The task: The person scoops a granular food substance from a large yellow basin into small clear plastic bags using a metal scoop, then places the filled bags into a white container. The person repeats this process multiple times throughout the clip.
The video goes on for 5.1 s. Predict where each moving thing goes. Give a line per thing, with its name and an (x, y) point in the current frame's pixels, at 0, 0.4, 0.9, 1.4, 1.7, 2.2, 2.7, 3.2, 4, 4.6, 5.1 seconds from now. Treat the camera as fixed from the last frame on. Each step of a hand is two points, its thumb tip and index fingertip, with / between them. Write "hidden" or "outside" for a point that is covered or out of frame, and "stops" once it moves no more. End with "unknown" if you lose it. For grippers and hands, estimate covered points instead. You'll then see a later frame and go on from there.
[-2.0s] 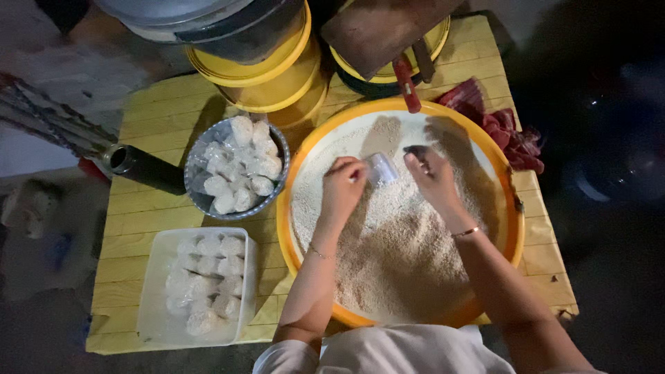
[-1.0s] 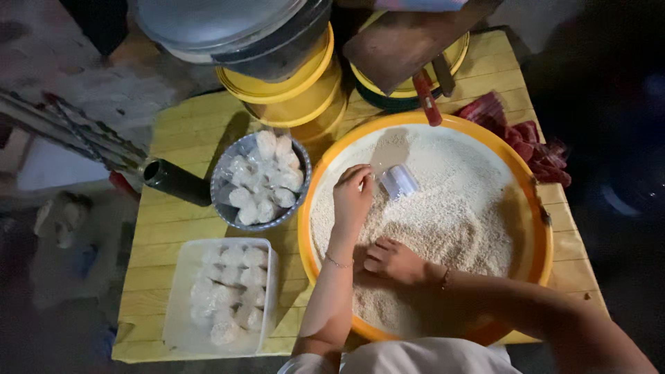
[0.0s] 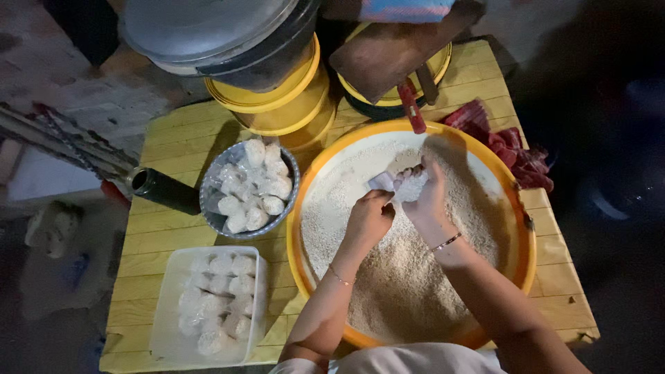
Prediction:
small clear plastic bag of grains: (391, 205) (390, 203) (385, 195) (378, 196) (370, 188) (371, 192) (371, 197) (379, 200) (371, 192) (369, 197) (367, 201)
left hand: (389, 206)/(392, 193) (390, 207)/(392, 194) (378, 205)/(382, 191) (368, 197)/(374, 183) (360, 191)/(364, 177) (366, 198)/(369, 178) (365, 202)/(372, 184) (372, 206)/(379, 190) (366, 200)/(373, 181) (361, 199)/(367, 180) (361, 201)/(367, 180)
right hand: (429, 159)/(419, 163) (418, 162)/(412, 167) (395, 189)/(388, 187) (403, 201)/(393, 185) (398, 225)/(405, 205) (351, 311)/(345, 280) (376, 233)/(380, 238) (414, 152)/(406, 163) (392, 209)/(387, 209) (349, 308)/(349, 291) (362, 246)/(374, 243)

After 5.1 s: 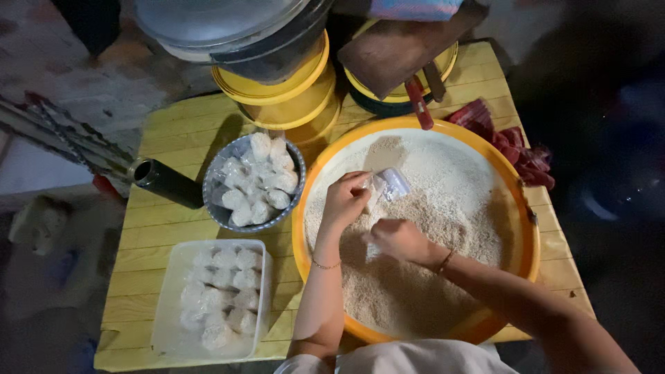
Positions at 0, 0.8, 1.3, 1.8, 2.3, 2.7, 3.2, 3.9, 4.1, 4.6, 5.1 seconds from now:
small clear plastic bag of grains: (373, 192) (374, 190) (374, 193) (371, 190) (345, 185) (351, 186) (361, 192) (370, 199) (370, 200) (365, 193) (289, 252)
left hand: (367, 192)/(374, 171) (370, 191)/(373, 170) (367, 193)/(370, 174) (364, 190)/(369, 172) (339, 182)/(344, 165) (343, 181)/(346, 172) (352, 188)/(355, 179) (365, 195)/(368, 177) (366, 195)/(370, 178) (357, 186)/(358, 169) (276, 248)/(273, 232)
right hand: (366, 238)/(378, 236) (399, 135)/(398, 149) (389, 142)/(387, 163) (415, 153)/(394, 155) (356, 273)/(353, 243) (360, 261)/(359, 249) (402, 151)/(402, 165) (396, 136)/(395, 153) (396, 135)/(394, 152) (400, 159)/(398, 154) (399, 194)/(399, 193)

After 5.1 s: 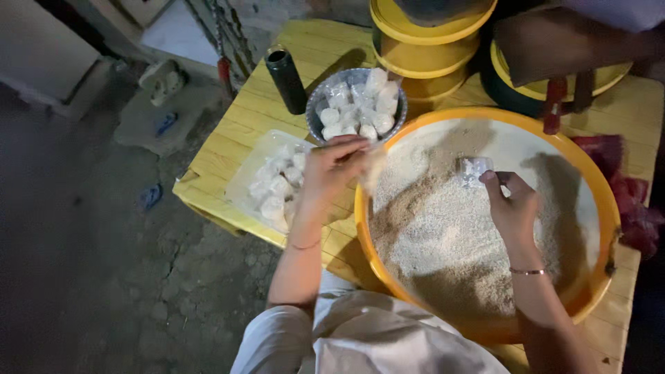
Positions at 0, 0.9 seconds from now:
small clear plastic bag of grains: (372, 168) (307, 186)
left hand: (364, 159)/(368, 145) (302, 177)/(307, 174)
right hand: (490, 174)/(488, 176) (537, 193)/(532, 194)

